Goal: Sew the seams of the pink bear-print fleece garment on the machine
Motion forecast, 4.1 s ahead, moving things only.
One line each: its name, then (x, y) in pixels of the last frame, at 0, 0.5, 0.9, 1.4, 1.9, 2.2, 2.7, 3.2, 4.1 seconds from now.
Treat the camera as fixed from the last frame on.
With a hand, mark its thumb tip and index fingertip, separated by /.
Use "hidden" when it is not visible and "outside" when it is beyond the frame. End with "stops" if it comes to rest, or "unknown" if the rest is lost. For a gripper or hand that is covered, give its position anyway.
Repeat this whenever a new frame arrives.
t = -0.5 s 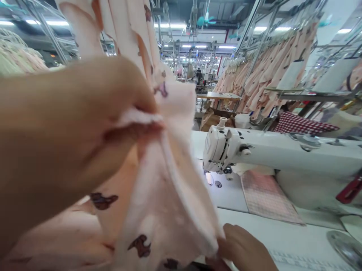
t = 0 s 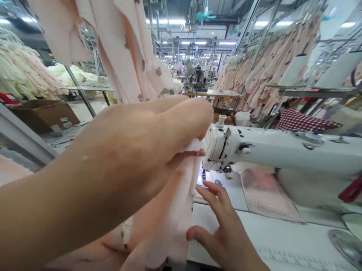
pink bear-print fleece garment: (158, 222) (150, 205) (143, 184) (144, 182) (141, 182) (141, 183) (142, 188) (144, 182) (152, 178)
left hand: (196, 141)/(186, 144) (170, 143)/(172, 140) (191, 197)/(192, 192) (184, 189)/(188, 192) (191, 191)/(188, 192) (193, 188)/(189, 191) (195, 186)/(196, 188) (200, 197)/(204, 185) (204, 198)/(207, 196)

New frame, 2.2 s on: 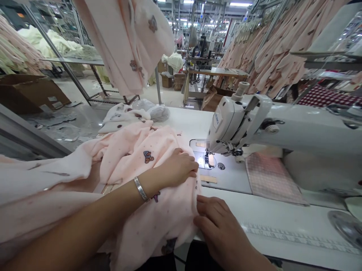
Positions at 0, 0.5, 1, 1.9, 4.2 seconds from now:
pink bear-print fleece garment: (139, 166) (140, 171) (142, 165) (150, 161) (129, 153)
left hand: (196, 171)/(192, 174) (199, 169)/(199, 172) (204, 181)/(208, 169) (207, 181)/(211, 179) (163, 188)/(170, 172)
right hand: (205, 219)/(196, 225) (207, 214)/(199, 212) (216, 191)/(206, 192) (223, 188)/(215, 187) (203, 194)/(198, 180)

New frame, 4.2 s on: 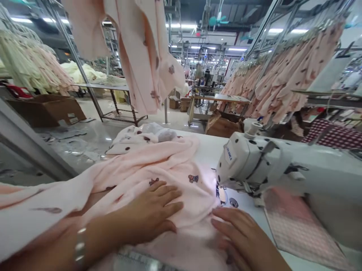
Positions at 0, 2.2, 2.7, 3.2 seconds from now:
pink bear-print fleece garment: (136, 184) (149, 184) (149, 175) (165, 217)
left hand: (169, 234)/(178, 210) (217, 209)/(214, 207) (199, 207)/(203, 195) (219, 225)/(221, 208)
right hand: (218, 250)/(210, 226) (230, 196)/(234, 197) unknown

